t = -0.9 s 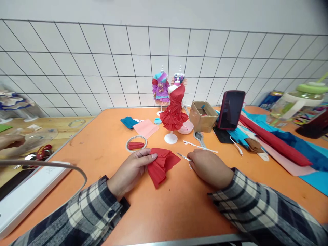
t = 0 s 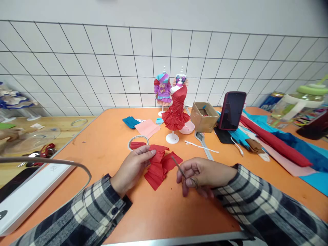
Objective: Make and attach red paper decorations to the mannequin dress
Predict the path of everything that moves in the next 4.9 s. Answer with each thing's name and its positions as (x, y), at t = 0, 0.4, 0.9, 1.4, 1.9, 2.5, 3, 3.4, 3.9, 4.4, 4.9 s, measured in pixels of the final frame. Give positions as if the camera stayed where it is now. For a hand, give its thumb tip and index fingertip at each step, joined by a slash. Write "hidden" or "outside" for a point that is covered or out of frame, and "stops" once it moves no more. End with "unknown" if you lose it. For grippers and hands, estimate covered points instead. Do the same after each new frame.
pleated red paper piece: (156, 167) (159, 171) (159, 175) (160, 177) (161, 178) (158, 178) (157, 179) (156, 180) (158, 183) (159, 186) (161, 184)
small metal scissors: (183, 172) (179, 179) (181, 179) (181, 180) (181, 174) (181, 178) (177, 180) (177, 181) (178, 181) (179, 183) (179, 179)
left hand: (158, 153)/(159, 152) (165, 159)/(164, 159) (165, 158)/(163, 158) (167, 161)/(166, 161) (165, 162)/(162, 148) (166, 167)/(165, 152) (166, 173)/(168, 166) (166, 171)/(164, 174) (169, 174)/(165, 180) (172, 179)/(167, 182) (166, 171)/(169, 162)
right hand: (183, 185)/(180, 181) (177, 192)/(177, 190) (180, 193)/(182, 190) (179, 195)/(176, 190) (181, 189)/(177, 187) (181, 197)/(175, 192) (180, 199)/(173, 195) (182, 197)/(171, 198) (186, 196)/(175, 197) (185, 199)/(176, 200) (183, 193)/(176, 194)

